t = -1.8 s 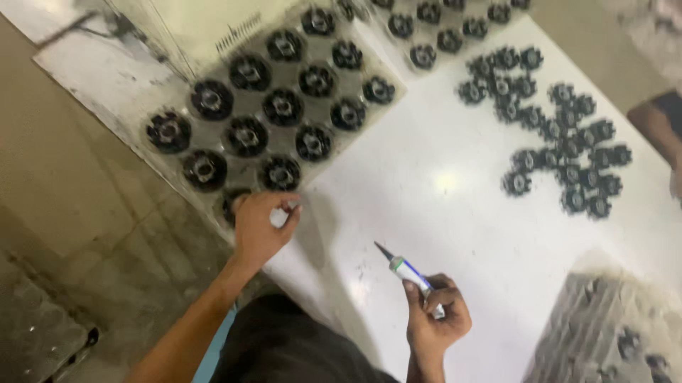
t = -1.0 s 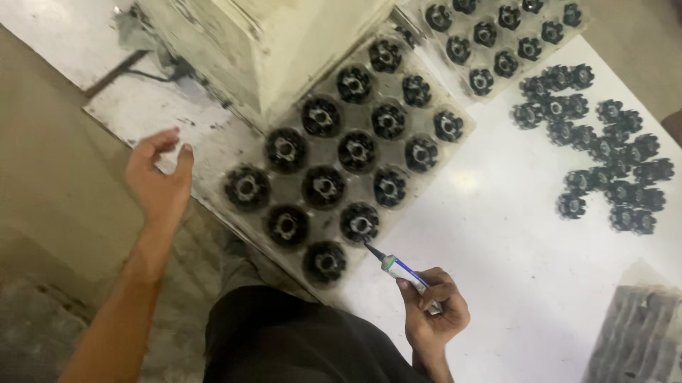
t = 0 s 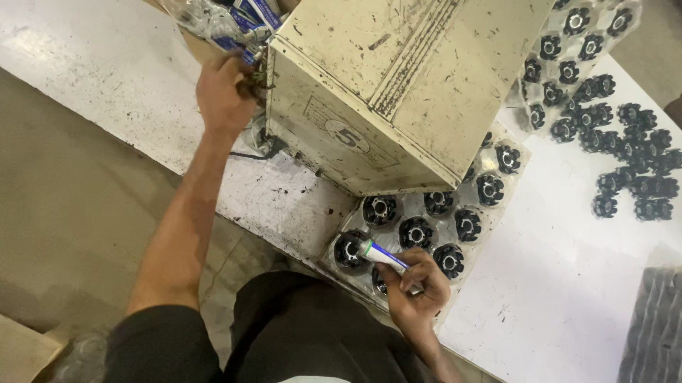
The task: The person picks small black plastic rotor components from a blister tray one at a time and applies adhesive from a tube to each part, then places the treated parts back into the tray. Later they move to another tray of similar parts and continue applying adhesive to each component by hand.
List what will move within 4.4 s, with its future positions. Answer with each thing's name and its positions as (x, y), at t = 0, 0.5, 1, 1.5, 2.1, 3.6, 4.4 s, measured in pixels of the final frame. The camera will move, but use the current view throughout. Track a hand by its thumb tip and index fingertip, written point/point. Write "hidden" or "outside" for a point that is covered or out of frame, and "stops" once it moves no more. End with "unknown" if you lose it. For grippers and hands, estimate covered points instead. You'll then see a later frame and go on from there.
white and blue adhesive tube: (384, 257) (313, 189) (321, 210) (317, 223) (312, 231) (313, 239) (315, 229)
multicolored cloth rag: (256, 79) (277, 179) (290, 185) (288, 216) (285, 222) (290, 225) (297, 213)
left hand: (252, 74)/(255, 54) (261, 179)/(256, 173) (283, 193)/(281, 179) (284, 207)/(283, 198) (284, 219)/(277, 210) (293, 216)/(286, 205) (295, 186)/(297, 188)
right hand: (382, 265)/(406, 283) (313, 195)/(332, 192) (316, 213)/(319, 201) (320, 230)/(320, 212) (338, 249)/(342, 238) (319, 263)/(313, 256) (326, 245)/(321, 252)

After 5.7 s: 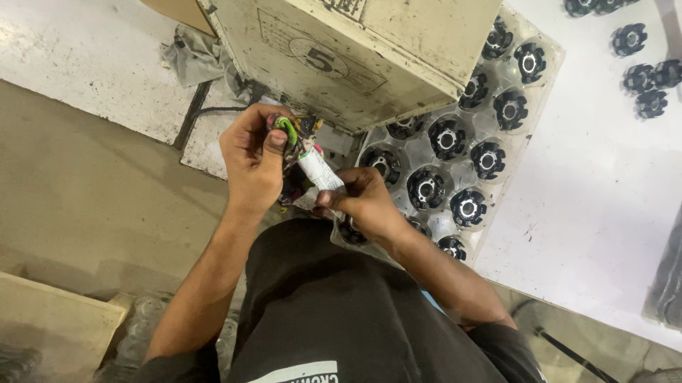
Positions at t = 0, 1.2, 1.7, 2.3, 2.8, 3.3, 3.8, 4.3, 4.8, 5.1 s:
white and blue adhesive tube: (320, 173) (322, 164) (325, 169) (324, 181) (320, 189) (318, 182) (317, 165) (336, 168) (320, 180) (329, 166)
multicolored cloth rag: (295, 150) (301, 144) (304, 142) (302, 147) (299, 139) (297, 134) (288, 129) (305, 130) (303, 131) (301, 126)
left hand: (285, 127)/(288, 123) (279, 123)/(291, 117) (285, 124)/(297, 118) (278, 122)/(296, 120) (258, 104)/(290, 104) (263, 97)/(290, 103) (253, 90)/(281, 101) (290, 120)/(296, 119) (276, 90)/(298, 102) (275, 81)/(297, 99)
right hand: (317, 198)/(316, 196) (338, 169)/(326, 189) (329, 191)/(326, 188) (338, 186)/(337, 213) (346, 252)/(348, 233) (335, 227)/(334, 221) (337, 209)/(345, 203) (351, 190)/(369, 201) (341, 234)/(344, 225) (347, 209)/(352, 201)

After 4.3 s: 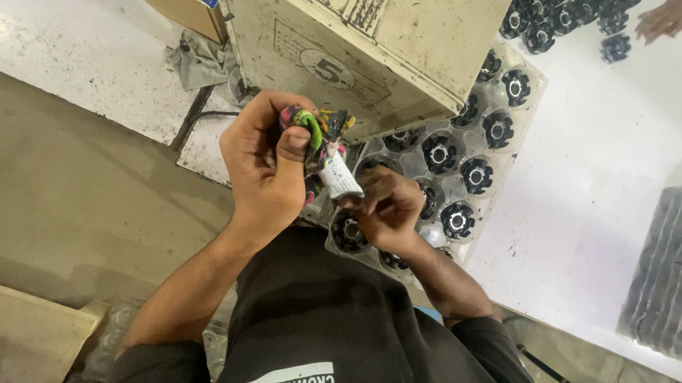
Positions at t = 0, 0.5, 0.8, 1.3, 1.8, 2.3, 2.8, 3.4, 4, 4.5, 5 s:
white and blue adhesive tube: (338, 176) (324, 185) (334, 172) (365, 171) (363, 173) (342, 198) (340, 204) (361, 206) (344, 205) (366, 208) (413, 236)
multicolored cloth rag: (317, 136) (310, 136) (310, 132) (358, 128) (348, 122) (309, 170) (283, 189) (291, 199) (282, 207) (224, 120) (230, 130)
left hand: (305, 125)/(307, 125) (289, 97)/(308, 110) (291, 89)/(309, 107) (364, 119)/(355, 123) (353, 109)/(350, 114) (322, 118)/(334, 132) (305, 193)/(301, 174) (327, 196)/(313, 179) (290, 185)/(295, 183) (222, 118)/(211, 110) (298, 152)/(290, 149)
right hand: (351, 197)/(368, 208) (342, 238)/(345, 229) (349, 214)/(354, 206) (363, 183)/(367, 189) (366, 192)/(397, 190) (341, 247)/(341, 237) (357, 230)/(360, 194) (370, 215)/(386, 204) (346, 214)/(355, 196) (383, 216)/(371, 200) (423, 248)/(421, 230)

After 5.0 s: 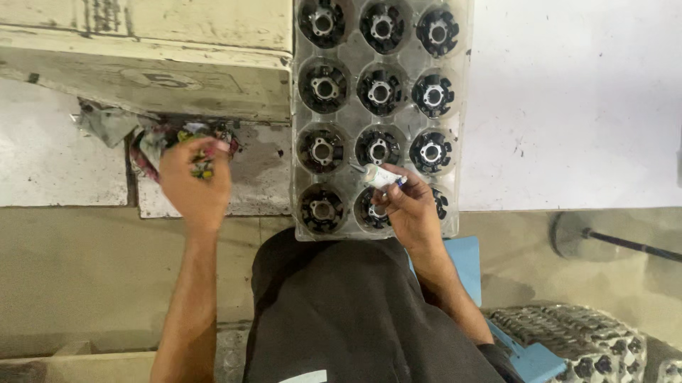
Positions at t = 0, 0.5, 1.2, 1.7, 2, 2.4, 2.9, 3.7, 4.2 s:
white and blue adhesive tube: (380, 178) (420, 185) (475, 202) (471, 187) (471, 180) (474, 177) (483, 172) (505, 195) (493, 207)
multicolored cloth rag: (181, 151) (198, 161) stops
black rotor with metal hub: (322, 210) (340, 220) (435, 206) (436, 175) (427, 156) (428, 155) (410, 161) (431, 191) (423, 195)
left hand: (220, 148)/(215, 148) (355, 234)/(335, 217) (372, 217)/(392, 158) (409, 208)/(421, 163) (404, 187)/(413, 150) (389, 184)/(401, 150) (351, 166)/(373, 128) (389, 178)/(402, 164) (392, 179)/(400, 168)
right hand: (394, 186)/(387, 168) (434, 193)/(425, 173) (479, 213)/(492, 187) (475, 196)/(491, 176) (469, 183)/(492, 169) (476, 183)/(495, 170) (487, 180)/(504, 165) (519, 205)/(513, 189) (506, 217)/(500, 203)

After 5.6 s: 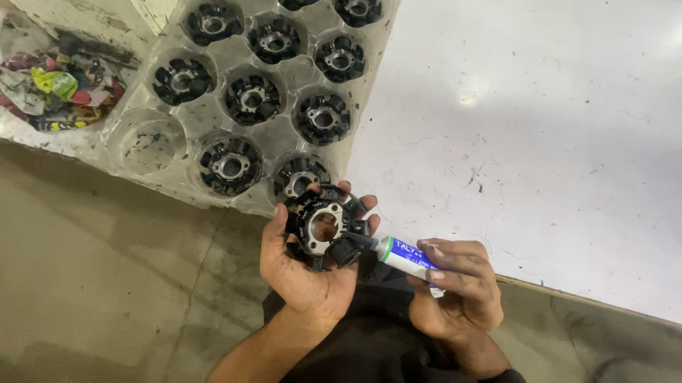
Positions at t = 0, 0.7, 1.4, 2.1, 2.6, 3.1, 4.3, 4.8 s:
white and blue adhesive tube: (407, 259) (397, 261) (434, 224) (406, 206) (464, 219) (448, 245) (442, 258) (451, 249)
black rotor with metal hub: (325, 227) (314, 224) (161, 142) (161, 148) stops
black rotor with metal hub: (181, 81) (181, 81) (181, 81) (186, 79) (296, 180) (380, 203) (386, 207) (376, 201)
left hand: (277, 210)/(317, 188) (272, 205)/(311, 187) (148, 120)/(158, 111) (195, 99)/(195, 76) (278, 201)/(283, 151) (349, 207)/(380, 172) (350, 211)/(382, 181) (326, 191)/(360, 162)
right hand: (409, 266)/(432, 272) (402, 271)/(419, 275) (451, 232)/(458, 222) (416, 218)/(421, 201) (470, 237)/(485, 222) (451, 255)/(473, 259) (441, 265)/(462, 279) (452, 254)/(473, 269)

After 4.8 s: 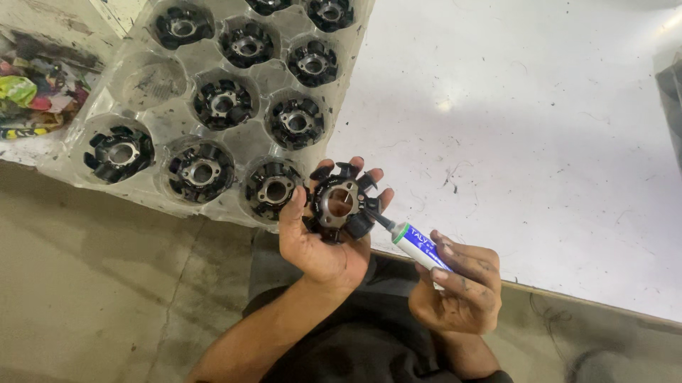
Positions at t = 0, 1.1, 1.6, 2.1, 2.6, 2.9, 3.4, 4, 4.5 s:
white and blue adhesive tube: (420, 248) (447, 239) (440, 242) (423, 220) (421, 252) (426, 263) (422, 276) (426, 274) (434, 270)
black rotor with metal hub: (341, 201) (268, 166) (165, 82) stops
black rotor with metal hub: (200, 171) (200, 171) (200, 171) (207, 168) (302, 199) (367, 211) (387, 206) (374, 210) (363, 214)
left hand: (293, 193)/(328, 163) (205, 154)/(248, 125) (149, 41)/(157, 26) (236, 190)/(205, 174) (257, 240)/(262, 165) (309, 213)/(341, 182) (356, 228)/(379, 201) (345, 216)/(371, 193) (318, 208)/(348, 181)
right hand: (422, 253)/(440, 267) (458, 251)/(479, 257) (448, 253)/(470, 252) (430, 234)/(445, 225) (426, 267)/(450, 258) (428, 274)/(452, 282) (423, 291)/(439, 299) (426, 285)/(443, 296) (427, 274)/(446, 290)

